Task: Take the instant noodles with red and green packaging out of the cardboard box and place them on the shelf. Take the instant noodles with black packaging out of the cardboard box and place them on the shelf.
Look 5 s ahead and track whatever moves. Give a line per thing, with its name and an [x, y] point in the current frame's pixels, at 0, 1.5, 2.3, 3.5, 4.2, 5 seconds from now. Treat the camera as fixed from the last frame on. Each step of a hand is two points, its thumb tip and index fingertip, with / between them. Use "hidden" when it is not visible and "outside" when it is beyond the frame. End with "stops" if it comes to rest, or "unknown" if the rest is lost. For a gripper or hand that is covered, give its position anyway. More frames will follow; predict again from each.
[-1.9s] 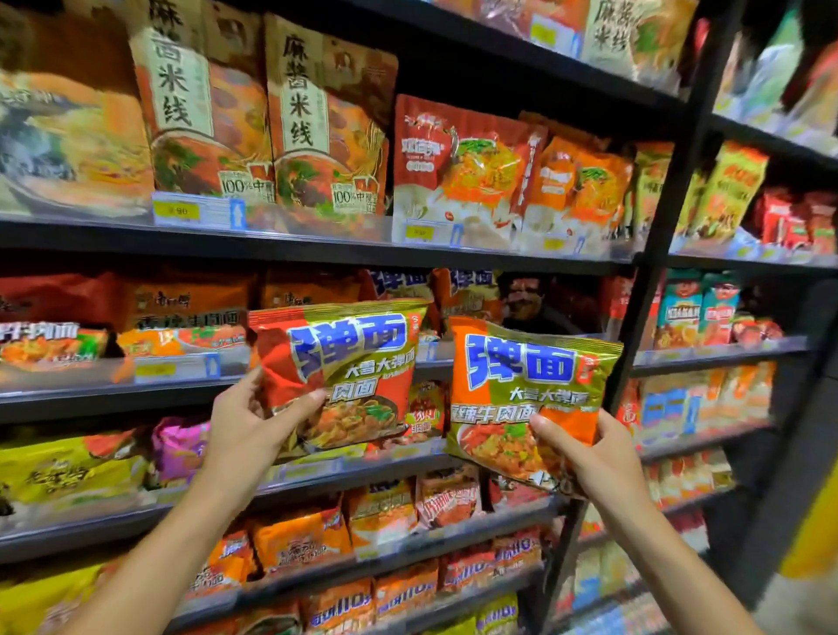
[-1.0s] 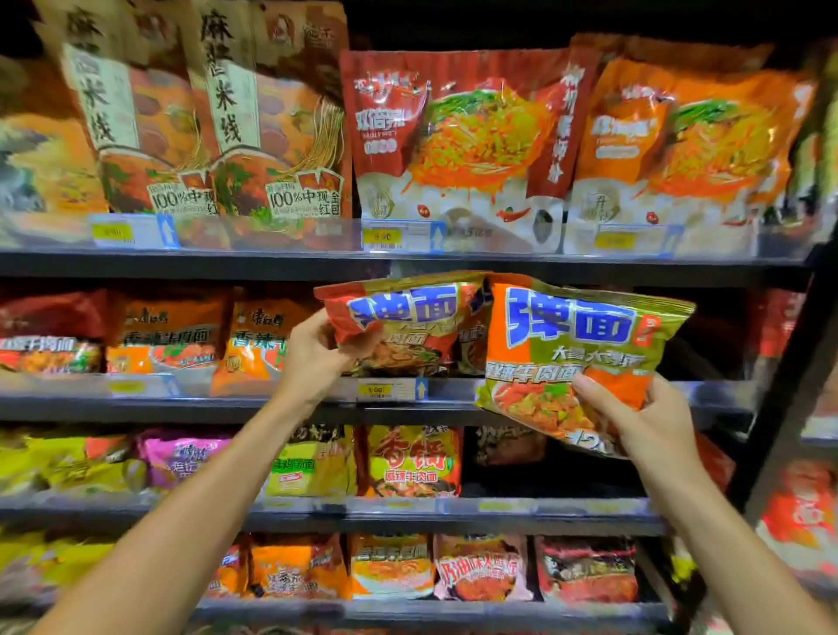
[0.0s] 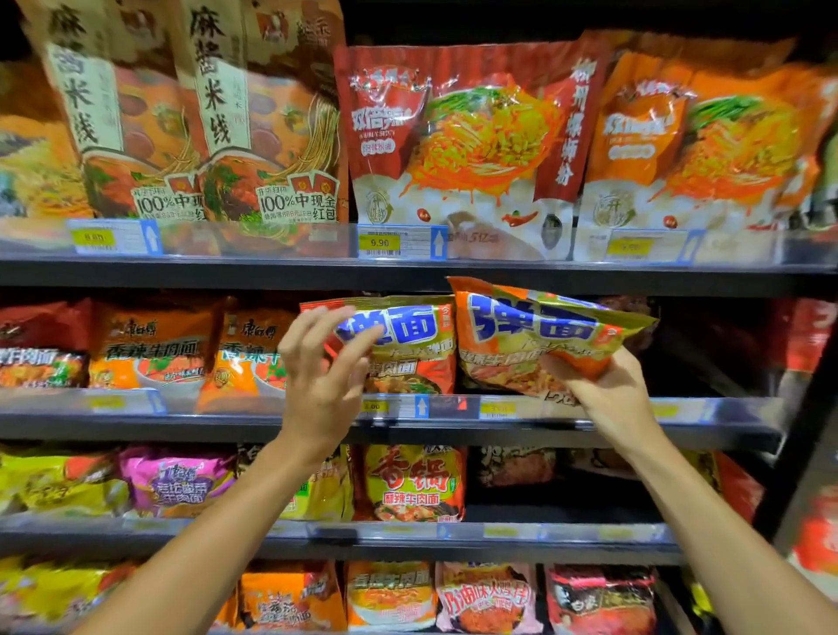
orange and green noodle packet: [540, 340] [519, 342] [516, 341] hidden hidden hidden
left hand: [364, 346]/[367, 317] [444, 393]/[444, 345] [401, 407]/[401, 365] unknown
right hand: [548, 364]/[557, 333] [512, 369]/[520, 339] [493, 391]/[492, 355] outside outside outside

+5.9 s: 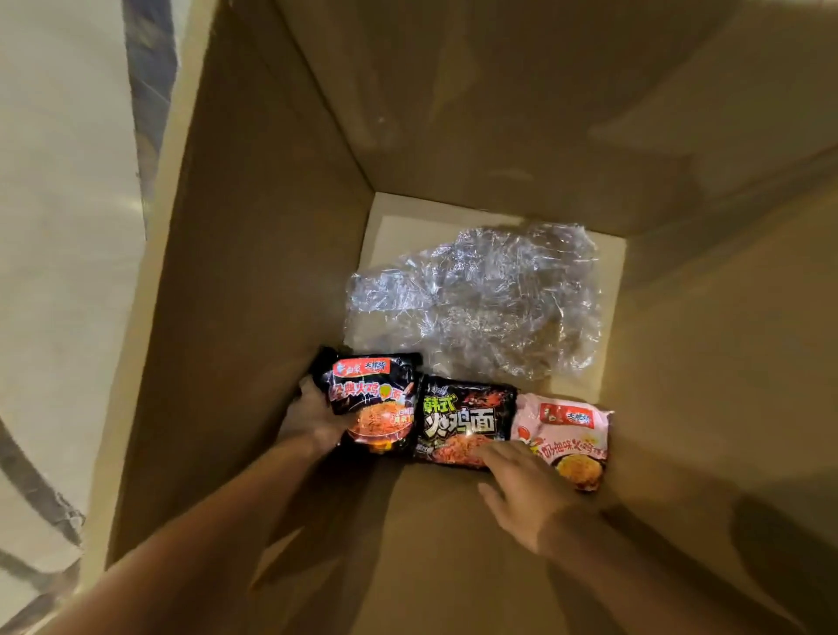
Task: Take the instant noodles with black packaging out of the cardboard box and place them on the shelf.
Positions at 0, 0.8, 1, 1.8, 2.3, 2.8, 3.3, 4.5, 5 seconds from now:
black noodle packet: [371, 401] [350, 316] [359, 317] [125, 268] hidden hidden hidden hidden hidden
black noodle packet: hidden [370, 407] [369, 406] [519, 431] hidden hidden hidden hidden hidden
left hand: [356, 416]/[315, 389] [327, 353]/[322, 323] [338, 350]/[325, 318] outside unknown
right hand: [479, 474]/[467, 437] [405, 443]/[432, 405] [377, 430]/[421, 400] [506, 456]/[555, 416] unknown

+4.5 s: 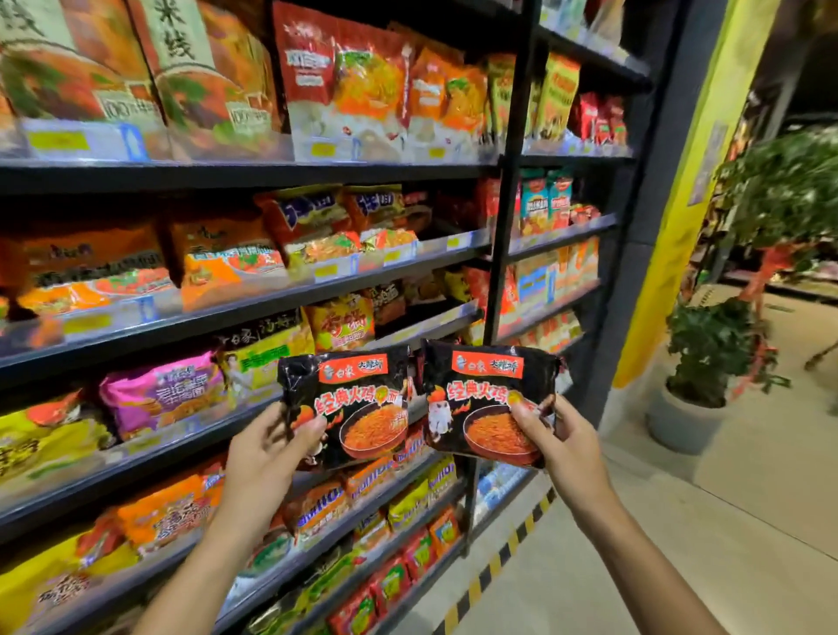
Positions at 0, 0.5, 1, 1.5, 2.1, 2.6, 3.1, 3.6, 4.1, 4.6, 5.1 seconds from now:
black noodle packet: [347, 406] [442, 303] [463, 245] [471, 204] [447, 210] [428, 214] [432, 212] hidden hidden hidden hidden
black noodle packet: [490, 402] [553, 284] [537, 244] [543, 221] [535, 222] [527, 223] [525, 226] [499, 205] [467, 204] [461, 204] [460, 209]
left hand: [324, 415]/[288, 389] [437, 317]/[417, 310] [468, 251]/[437, 248] [466, 219]/[452, 203] [445, 214]/[433, 207] [422, 223]/[400, 219] [420, 209]/[393, 192] [441, 190]/[429, 203] [446, 221]/[422, 199] [439, 221]/[431, 217] [448, 224]/[436, 230]
right hand: [516, 408]/[518, 416] [562, 295]/[558, 290] [544, 247]/[539, 252] [540, 230]/[542, 236] [533, 232]/[529, 237] [527, 231]/[519, 229] [525, 232]/[514, 233] [495, 209]/[493, 216] [470, 196]/[462, 202] [460, 204]/[464, 213] [461, 216]/[466, 205]

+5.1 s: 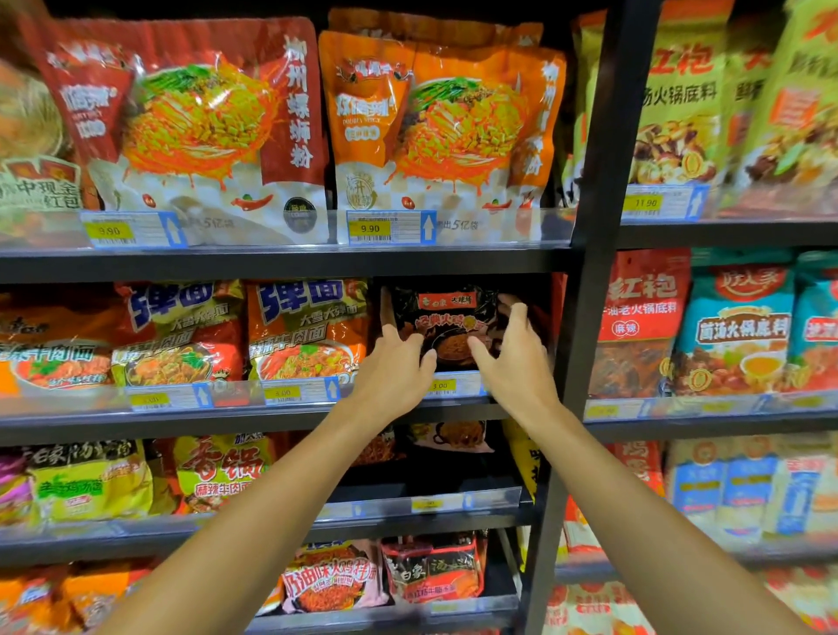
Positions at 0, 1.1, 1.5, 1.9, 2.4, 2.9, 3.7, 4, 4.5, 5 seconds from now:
black noodle packet: [448, 327] [452, 318] [457, 321] [460, 329] [465, 321] [462, 321] [463, 325] [464, 329] [464, 332] hidden
left hand: [434, 348]/[420, 353] [441, 351]/[426, 362] [438, 349]/[429, 330] [432, 361]/[424, 328] [451, 342]/[433, 356] [440, 346]/[422, 364] [447, 355]/[425, 339] [435, 346]/[414, 354] [337, 393]/[338, 354] outside
right hand: [472, 337]/[499, 314] [455, 344]/[468, 364] [465, 354]/[468, 335] [458, 365]/[463, 330] [458, 351]/[467, 332] [462, 351]/[468, 343] [461, 356]/[471, 331] [462, 359]/[468, 330] [375, 397]/[368, 362] outside

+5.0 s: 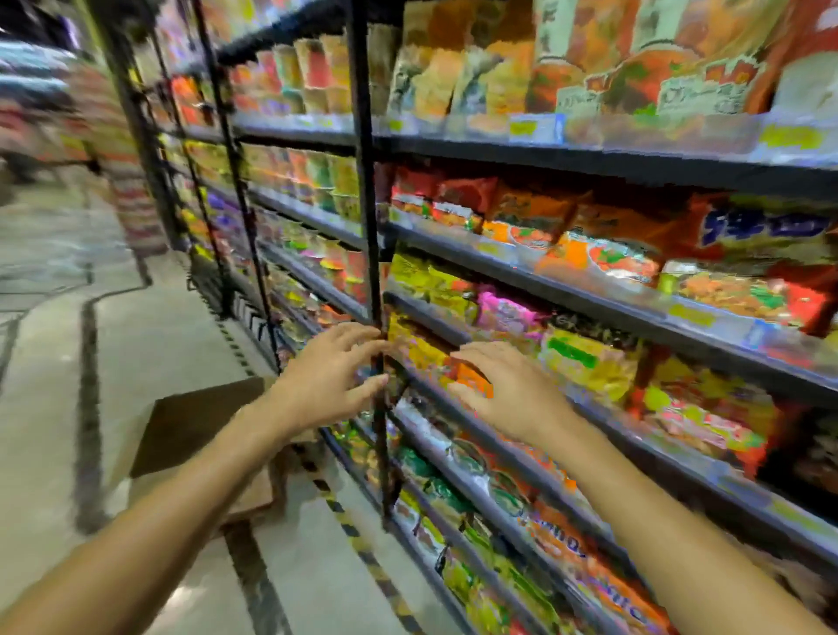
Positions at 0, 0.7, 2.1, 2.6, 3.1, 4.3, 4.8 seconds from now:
black noodle packet: hidden hidden [187, 505] [187, 505] [189, 496] [179, 442] [165, 393]
black noodle packet: hidden hidden hidden hidden hidden [188, 506] [192, 418]
left hand: [390, 376]/[389, 346] [122, 409]/[116, 399] [171, 447]/[170, 451] [186, 499]/[166, 509] [189, 495]/[179, 496] [177, 447]/[174, 444] [163, 397]/[160, 394]
right hand: [451, 384]/[454, 354] [221, 372]/[234, 365] [205, 431]/[213, 433] [216, 470]/[219, 469] [208, 478]/[211, 476] [192, 500]/[201, 494] [196, 421]/[202, 416]

